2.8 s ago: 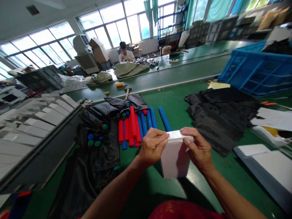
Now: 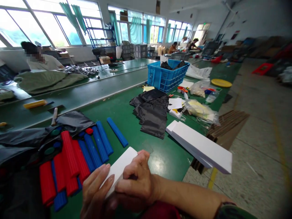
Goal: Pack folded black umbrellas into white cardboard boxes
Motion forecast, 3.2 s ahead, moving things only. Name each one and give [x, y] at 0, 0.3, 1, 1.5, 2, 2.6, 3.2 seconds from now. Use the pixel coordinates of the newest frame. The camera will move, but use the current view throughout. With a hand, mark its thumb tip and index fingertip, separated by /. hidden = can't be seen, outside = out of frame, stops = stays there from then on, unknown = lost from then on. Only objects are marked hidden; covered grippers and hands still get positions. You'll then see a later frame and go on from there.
long white cardboard box: [121, 173] [119, 171] [106, 186] [113, 180] [115, 174] [107, 190] [117, 177]
left hand: [112, 193]/[113, 179] [117, 212]/[109, 180] [107, 207]/[94, 184] [105, 196]/[100, 185] [108, 187]/[107, 187] [101, 189]/[87, 182] [109, 176]/[109, 175]
right hand: [118, 197]/[121, 187] [121, 187]/[115, 187] [111, 184]/[106, 183] [114, 180]/[104, 176] [114, 188]/[108, 182] [111, 180]/[101, 170] [114, 183]/[113, 165]

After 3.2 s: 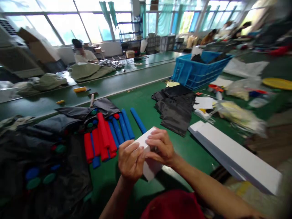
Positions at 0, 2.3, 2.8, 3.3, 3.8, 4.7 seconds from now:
long white cardboard box: [150, 153] [162, 161] [162, 164] [165, 166] [167, 170] [156, 160]
left hand: [142, 151]/[144, 150] [151, 165]/[158, 162] [153, 160]/[157, 156] [154, 162]/[158, 159] [156, 164]/[160, 161] [149, 158]/[152, 150]
right hand: [147, 157]/[148, 143] [178, 150]/[182, 143] [178, 143]/[178, 145] [178, 144]/[178, 144] [178, 145]/[177, 146] [176, 143]/[177, 147]

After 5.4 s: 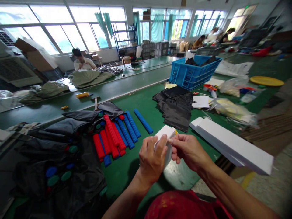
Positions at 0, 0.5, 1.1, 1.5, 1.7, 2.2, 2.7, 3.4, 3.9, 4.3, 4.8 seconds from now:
long white cardboard box: [165, 146] [166, 145] [157, 141] [179, 154] [184, 161] [196, 151] [193, 152] [199, 143] [194, 121] stops
long white cardboard box: [233, 143] [233, 143] [233, 143] [233, 143] [233, 143] [233, 143] [233, 143] [228, 140] [174, 121] [153, 122] [158, 117]
small white and yellow tape dispenser: [176, 133] [176, 133] [176, 133] [176, 133] [176, 133] [176, 133] [170, 126] [163, 117] stops
left hand: [164, 147]/[165, 137] [162, 151]/[166, 139] [149, 122]/[148, 115] [157, 133]/[153, 132] [160, 141]/[156, 140] [168, 137]/[166, 136] [169, 138]/[165, 139] [176, 131]/[173, 127] [171, 121]/[166, 115] [150, 124]/[149, 118] [154, 125]/[156, 119]
right hand: [168, 139]/[173, 147] [167, 141]/[173, 151] [158, 149]/[162, 138] [178, 146]/[183, 151] [193, 146]/[198, 147] [204, 135]/[206, 130] unknown

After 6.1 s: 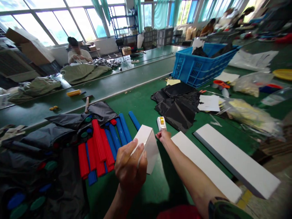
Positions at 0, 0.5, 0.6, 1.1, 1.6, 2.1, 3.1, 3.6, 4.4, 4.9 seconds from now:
long white cardboard box: [205, 165] [205, 165] [205, 165] [205, 165] [205, 165] [205, 165] [205, 165] [209, 179] [218, 166] [218, 166]
long white cardboard box: [147, 149] [145, 150] [146, 149] [146, 147] [147, 145] [143, 147] [203, 173] [205, 172] [230, 161] [230, 161]
long white cardboard box: [233, 158] [233, 158] [233, 158] [233, 158] [233, 158] [233, 158] [233, 158] [242, 153] [193, 165] [173, 170]
left hand: [142, 155]/[145, 150] [141, 155]/[143, 148] [143, 155]/[145, 149] [144, 160]/[145, 156] [144, 159]/[146, 143] [141, 160]/[140, 141] [178, 142]/[173, 134] [197, 162]/[180, 154] [147, 146]/[151, 146] [152, 147]/[145, 143]
right hand: [161, 127]/[160, 129] [159, 133]/[161, 137] [162, 138]/[164, 143] [146, 150]/[154, 159] [143, 149]/[154, 155] [143, 158]/[153, 150] [199, 162]/[209, 148] [217, 152]/[221, 137] [175, 158]/[184, 139] [161, 145]/[167, 140]

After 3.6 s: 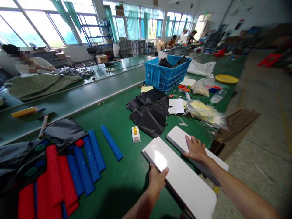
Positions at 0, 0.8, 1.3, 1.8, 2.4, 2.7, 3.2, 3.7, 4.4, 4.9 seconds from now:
long white cardboard box: [176, 186] [187, 164] stops
long white cardboard box: [179, 173] [195, 156] stops
long white cardboard box: [196, 152] [157, 177] [147, 184] [152, 179] [154, 179] [151, 173] [151, 173] [151, 173] [153, 175] [146, 181]
small white and yellow tape dispenser: [136, 134] [136, 134] [136, 134] [136, 134] [136, 134] [135, 134] [132, 131] stops
left hand: [168, 168]/[155, 162] [118, 164]/[125, 162] [125, 164]/[117, 160] [130, 160]/[122, 154] [124, 153]/[118, 147] [131, 142]/[133, 125] [135, 138]/[127, 124] [135, 138]/[127, 124] [131, 150]/[128, 149] [123, 155]/[122, 156]
right hand: [185, 152]/[186, 136] [145, 171]/[152, 149] [133, 159]/[140, 151] [136, 132]/[138, 133] [136, 133]/[136, 134] [136, 133]/[136, 135] [136, 133]/[136, 135] [135, 135]/[136, 138] [139, 135]/[140, 138] [139, 143]/[142, 146]

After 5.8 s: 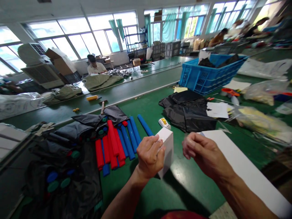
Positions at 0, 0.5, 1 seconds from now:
left hand: [164, 148]/[166, 145] [168, 154]/[168, 154] [168, 153]/[170, 141]
right hand: [188, 139]/[191, 147] [172, 148]/[182, 157] [169, 149]/[181, 156]

